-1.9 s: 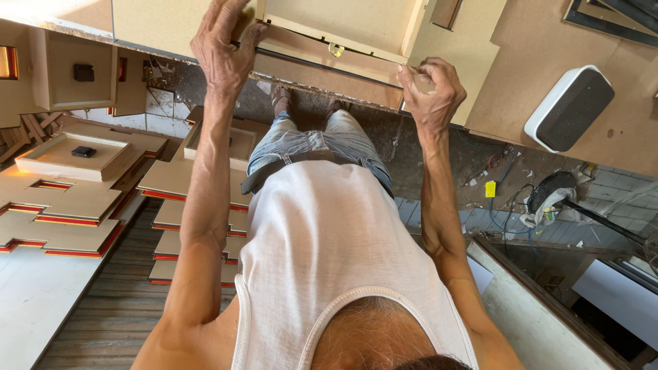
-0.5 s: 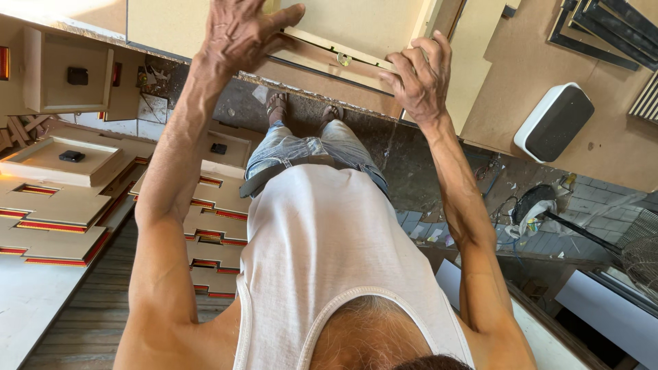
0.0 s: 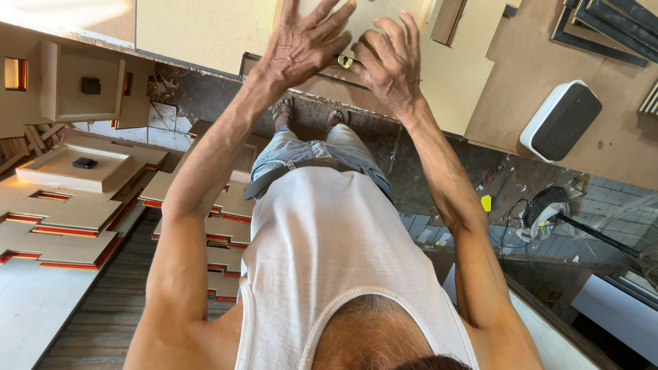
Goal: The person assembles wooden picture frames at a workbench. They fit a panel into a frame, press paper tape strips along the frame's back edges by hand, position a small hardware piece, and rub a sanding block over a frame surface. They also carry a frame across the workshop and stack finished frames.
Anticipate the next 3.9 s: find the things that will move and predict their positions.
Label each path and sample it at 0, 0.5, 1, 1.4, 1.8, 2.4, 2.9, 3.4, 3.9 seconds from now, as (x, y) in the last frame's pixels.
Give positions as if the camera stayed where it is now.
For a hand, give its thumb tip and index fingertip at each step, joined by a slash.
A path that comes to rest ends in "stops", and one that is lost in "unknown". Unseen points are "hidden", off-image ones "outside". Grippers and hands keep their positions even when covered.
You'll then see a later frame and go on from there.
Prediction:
brown paper tape strip: (344, 70) (342, 69) (341, 66) (337, 62) (337, 73) (346, 74) (344, 68) (342, 71) (360, 72)
left hand: (329, 49)/(332, 38) (328, 59)/(323, 45) (330, 52)/(322, 39) (306, 81)/(307, 57) (302, 95)/(301, 60) (343, 103)/(342, 71) (322, 66)/(322, 44) (328, 67)/(331, 49) (337, 85)/(348, 56)
right hand: (352, 65)/(363, 51) (352, 61)/(358, 54) (354, 54)/(361, 51) (349, 100)/(352, 81) (363, 120)/(371, 88) (385, 120)/(389, 89) (368, 105)/(378, 82) (341, 63)/(349, 54) (361, 113)/(368, 98)

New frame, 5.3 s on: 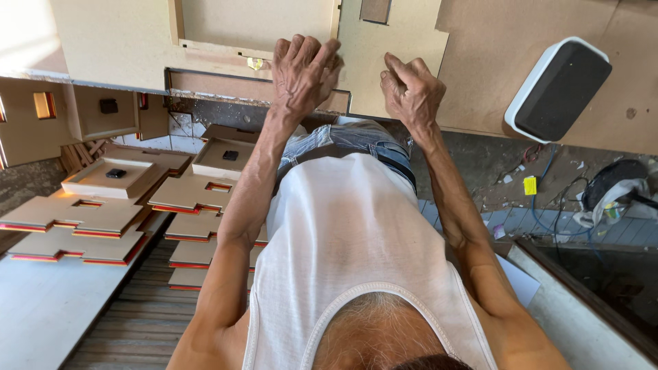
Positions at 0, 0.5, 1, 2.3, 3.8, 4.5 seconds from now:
notched wooden panel with raised frame: (257, 23) (249, 11) outside outside outside outside
brown paper tape strip: (247, 61) outside stops
left hand: (340, 61)/(332, 42) (301, 18)/(294, 6) (254, 43)/(241, 26) outside unknown
right hand: (382, 72)/(389, 58) (324, 97)/(341, 49) (324, 67)/(356, 27) (338, 108)/(368, 80) (285, 136)/(305, 105) (454, 151)/(480, 130)

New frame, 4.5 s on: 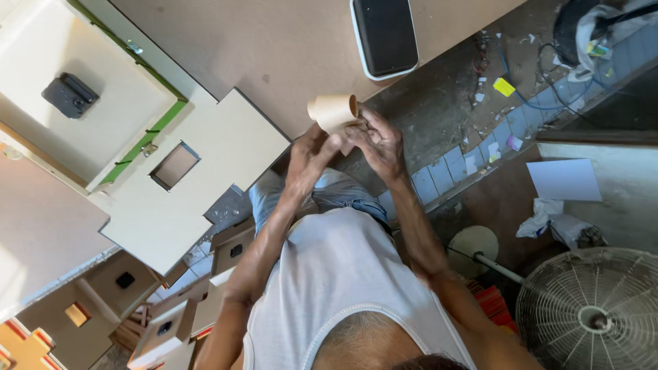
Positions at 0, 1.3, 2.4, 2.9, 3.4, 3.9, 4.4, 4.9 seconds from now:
brown paper tape strip: (333, 111) (351, 45) (353, 44) (353, 40) (353, 37) (352, 34) (354, 31) (357, 30)
left hand: (340, 140)/(331, 121) (353, 41)/(345, 45) (394, 116)/(389, 62) (392, 111)/(370, 34) (387, 111)/(386, 39) (385, 103)/(379, 30) (387, 112)/(383, 37) (386, 110)/(384, 35)
right hand: (349, 133)/(353, 103) (355, 116)/(373, 68) (391, 100)/(390, 83) (383, 75)/(397, 65) (381, 83)/(403, 57) (383, 71)/(396, 76) (390, 75)/(399, 80) (386, 78)/(403, 63)

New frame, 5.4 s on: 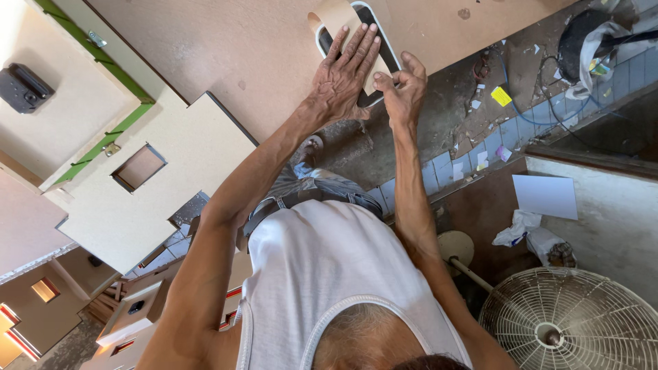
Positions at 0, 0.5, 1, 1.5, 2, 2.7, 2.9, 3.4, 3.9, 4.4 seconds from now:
brown paper tape strip: (347, 33) (378, 80) (381, 91) (390, 102) (401, 89) (170, 145) (148, 122) (143, 123) (147, 128) (148, 127)
left hand: (372, 126)/(375, 40) (372, 116)/(372, 43) (365, 98)/(367, 35) (388, 66)/(374, 23) (398, 68)/(394, 19) (123, 173)/(123, 176) (99, 159)/(91, 162) (94, 158)/(84, 164) (95, 164)/(92, 171) (94, 167)/(87, 173)
right hand: (377, 79)/(384, 88) (403, 132)/(407, 134) (407, 147)/(411, 148) (415, 152)/(416, 150) (419, 127)/(422, 122) (222, 107)/(230, 101) (204, 83)/(217, 75) (196, 82)/(210, 71) (194, 76)/(207, 72) (199, 76)/(213, 68)

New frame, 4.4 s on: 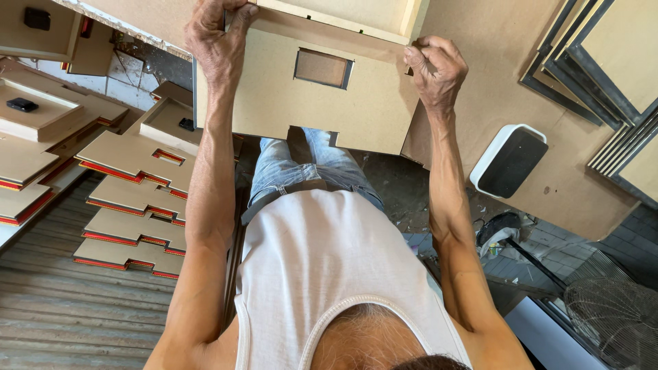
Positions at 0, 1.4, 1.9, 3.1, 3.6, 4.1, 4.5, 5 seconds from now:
notched wooden panel with raised frame: (329, 39) (329, 39) (329, 39) (329, 39) (329, 39) outside (343, 11) (351, 2)
brown paper tape strip: (331, 36) (281, 18) (263, 6) (225, 7) outside (262, 24) (335, 44) (330, 45)
left hand: (254, 7)/(245, 5) (228, 2)/outside (195, 15)/outside outside outside outside (279, 30)/outside (253, 26)/outside
right hand: (405, 52)/(413, 56) (334, 21)/(347, 5) (317, 47)/(337, 32) (519, 279)/(507, 265) (556, 265)/(523, 243) (454, 206)/(466, 189) (304, 83)/(311, 58) (357, 91)/(360, 65)

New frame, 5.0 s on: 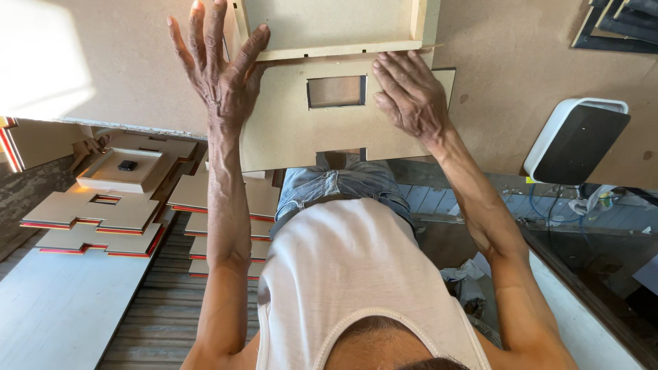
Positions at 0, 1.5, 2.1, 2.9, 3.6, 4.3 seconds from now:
notched wooden panel with raised frame: (331, 46) (331, 46) (331, 46) (331, 46) (320, 67) (318, 50)
brown paper tape strip: (339, 58) (329, 72) (353, 77) (338, 101) (331, 104) (331, 104)
left hand: (262, 64)/(269, 33) (317, 72)/(319, 49) (327, 84)/(311, 39) (375, 61)/(370, 33) (378, 30)/outside (239, 31)/outside
right hand: (380, 93)/(379, 65) (352, 73)/(351, 54) (390, 80)/(390, 47) (377, 81)/(378, 65) (404, 104)/(422, 80) (357, 70)/(405, 15)

